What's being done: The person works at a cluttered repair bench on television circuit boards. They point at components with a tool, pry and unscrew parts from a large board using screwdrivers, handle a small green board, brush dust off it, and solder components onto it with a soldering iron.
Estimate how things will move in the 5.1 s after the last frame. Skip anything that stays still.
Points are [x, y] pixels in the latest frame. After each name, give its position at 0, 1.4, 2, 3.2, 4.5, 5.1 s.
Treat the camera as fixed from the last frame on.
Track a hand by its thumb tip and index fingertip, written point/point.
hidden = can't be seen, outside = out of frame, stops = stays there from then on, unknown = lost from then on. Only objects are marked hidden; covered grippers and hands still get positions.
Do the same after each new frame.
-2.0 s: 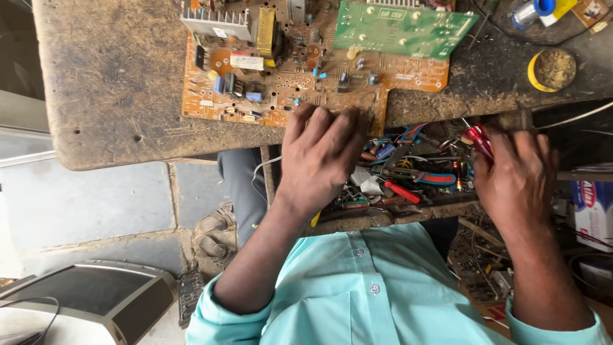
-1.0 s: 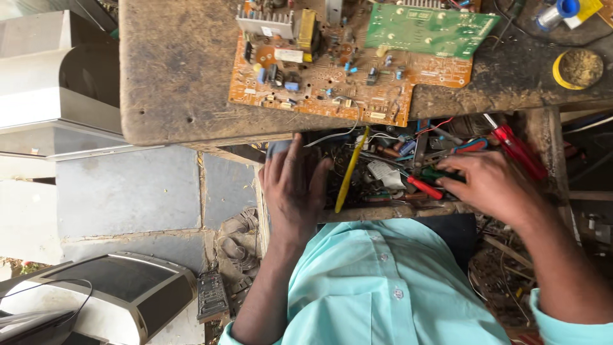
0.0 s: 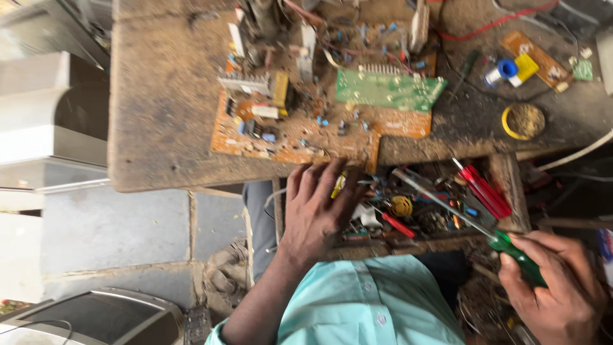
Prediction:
green-handled screwdriver: [487, 234] [450, 203] [437, 209] [436, 207] [455, 234] [448, 220]
small green circuit board: [388, 90] [410, 105] [403, 114] [398, 112] [400, 110] [404, 99]
left hand: [353, 199]/[357, 168] [414, 115]/[429, 84] [411, 113]/[424, 99] [419, 114]/[412, 104] [420, 113]/[422, 94] [385, 104]/[390, 77]
right hand: [506, 252]/[520, 238] [449, 240]/[463, 212] [438, 242]/[446, 217] [434, 236]/[450, 210] [453, 259]/[470, 235] [452, 237]/[466, 215]

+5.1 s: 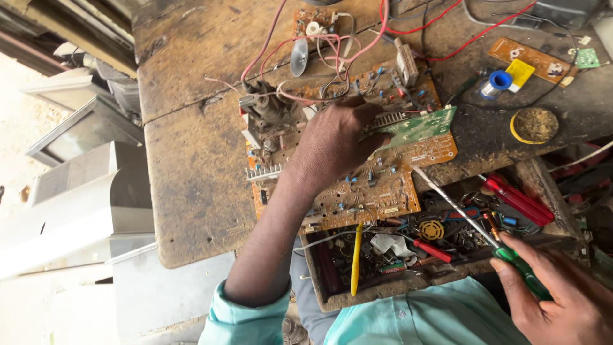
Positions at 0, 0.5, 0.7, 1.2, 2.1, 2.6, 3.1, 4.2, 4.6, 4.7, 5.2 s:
green-handled screwdriver: [488, 239] [492, 189] [477, 181] [487, 167] [487, 156] [474, 158] [479, 154] [470, 155] [459, 161] [466, 158] [528, 204]
small green circuit board: [407, 130] [411, 126] [415, 125] [420, 128] [421, 130] [418, 129] [416, 129] stops
left hand: [390, 140]/[388, 113] [393, 131]/[375, 127] [393, 133]/[376, 127] [393, 136]/[382, 123] [395, 137]/[381, 127] [393, 134]/[381, 127] [393, 135]/[379, 127] [395, 130]/[379, 128] [395, 126]/[379, 128] [395, 120]/[382, 117] [423, 174]/[406, 123]
right hand: [498, 257]/[507, 231] [513, 208]/[508, 180] [497, 194]/[488, 168] [502, 182]/[490, 158] [501, 169]/[488, 151] [501, 171]/[477, 151] [492, 170]/[474, 151] [482, 176]/[469, 147] [486, 170]/[449, 156] [490, 177]/[459, 151] [540, 220]/[538, 186]

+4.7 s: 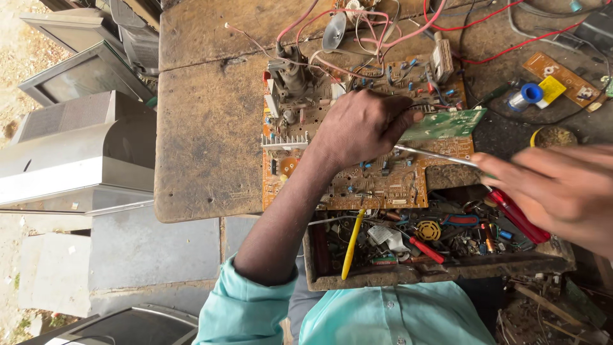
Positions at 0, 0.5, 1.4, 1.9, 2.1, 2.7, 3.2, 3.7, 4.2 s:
green-handled screwdriver: [479, 166] [528, 221] [511, 223] [484, 203] [485, 201] [495, 199] [487, 200] [479, 209] [482, 216]
small yellowish lump: hidden hidden [198, 132] [197, 157] stops
left hand: [419, 115]/[405, 111] [441, 171]/[433, 118] [214, 143]/[201, 123] [373, 136]/[370, 110] [401, 136]/[401, 115] [408, 134]/[398, 117] [403, 136]/[394, 123] [402, 139]/[390, 130] [404, 139]/[387, 134]
right hand: [497, 188]/[474, 158] [535, 238]/[541, 205] [518, 242]/[530, 215] [492, 222]/[500, 196] [491, 218]/[500, 191] [505, 220]/[502, 193] [495, 219]/[499, 191] [488, 232]/[489, 202] [487, 232]/[490, 205]

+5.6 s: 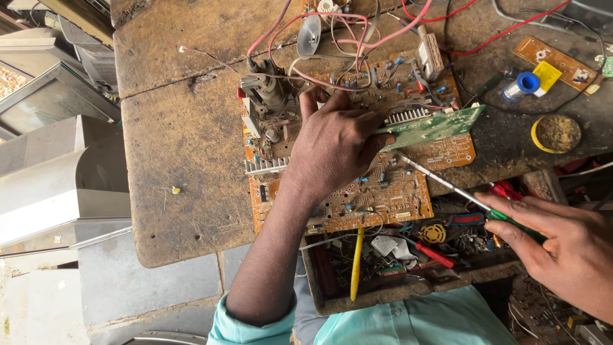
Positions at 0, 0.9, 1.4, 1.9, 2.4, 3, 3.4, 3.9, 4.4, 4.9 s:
green-handled screwdriver: [481, 204] [472, 210] [481, 228] [472, 205] [464, 201] [475, 215] [427, 181] [527, 262] hidden hidden
small green circuit board: [427, 127] [429, 129] [431, 131] [423, 128] [420, 124] [428, 129] [433, 102] [422, 98] [435, 161] [444, 220]
left hand: [391, 139]/[382, 118] [394, 144]/[384, 124] [393, 152]/[393, 125] [387, 143]/[380, 123] [409, 141]/[398, 107] [407, 143]/[400, 119] [403, 118]/[392, 103] [398, 104]/[388, 97] [413, 194]/[402, 158] [420, 256]/[428, 231]
right hand: [493, 224]/[481, 190] [490, 238]/[481, 204] [497, 252]/[491, 218] [465, 225]/[472, 194] [477, 231]/[473, 195] [476, 232]/[477, 205] [422, 195]/[424, 178] [524, 279]/[520, 247] [486, 221]/[537, 167] [483, 218]/[491, 198]

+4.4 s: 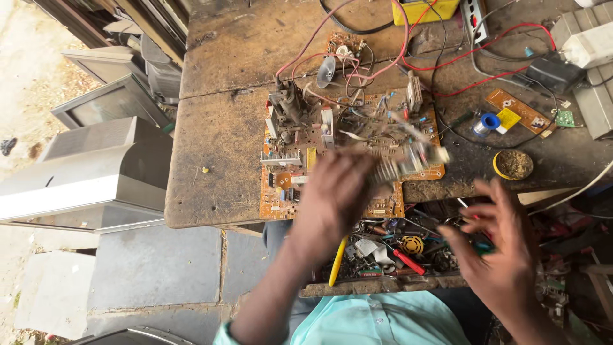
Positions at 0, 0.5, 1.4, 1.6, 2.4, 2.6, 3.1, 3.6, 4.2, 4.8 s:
small green circuit board: [397, 165] [413, 226] [405, 235] [402, 236] [379, 242] [351, 229] [274, 208] [331, 223] [377, 214] [383, 195]
large orange circuit board: [347, 151] [347, 151] [347, 151] [347, 151] [347, 151] [347, 151] [340, 153] [303, 130] [300, 137] [300, 137]
left hand: [383, 194]/[377, 163] [392, 258]/[398, 233] [403, 275]/[364, 220] [395, 270]/[360, 219] [380, 280]/[354, 229] [344, 268]/[320, 219] [262, 257]/[239, 203] [328, 264]/[298, 213] [377, 246]/[351, 207] [380, 225]/[355, 188]
right hand: [446, 228]/[485, 185] [451, 233]/[454, 212] [432, 239]/[446, 223] [429, 242]/[443, 227] [427, 236]/[439, 204] [399, 237]/[406, 197] [370, 223]/[362, 201] [306, 210]/[299, 182] [425, 226]/[443, 197] [415, 195]/[419, 180]

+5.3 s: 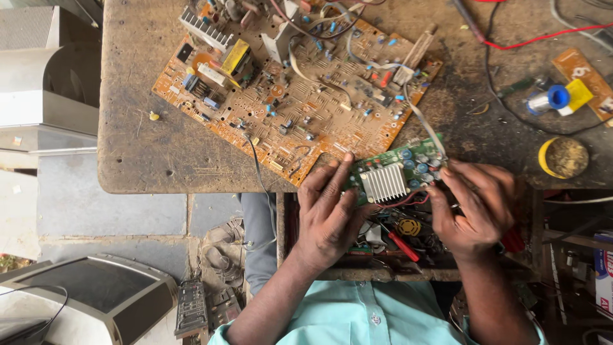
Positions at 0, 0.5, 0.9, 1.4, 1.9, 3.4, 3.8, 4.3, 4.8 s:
small green circuit board: [396, 174] [395, 176] [392, 171] [390, 166] [390, 166] [397, 173] [392, 174] [378, 143] [383, 144]
large orange circuit board: [297, 88] [297, 88] [297, 88] [301, 78] [283, 36] [265, 35] stops
left hand: [374, 207]/[354, 191] [383, 227]/[357, 191] [335, 194]/[300, 158] [305, 170]/[291, 139] [259, 116]/[250, 89] [386, 217]/[357, 185] [376, 217]/[347, 182] [356, 186]/[333, 162] [359, 188]/[343, 169]
right hand: [433, 179]/[443, 169] [436, 180]/[448, 169] [435, 176]/[441, 162] [430, 172]/[435, 157] [430, 171]/[434, 151] [427, 174]/[446, 153] [430, 181]/[453, 159] [417, 158]/[440, 115] [409, 154]/[433, 110]

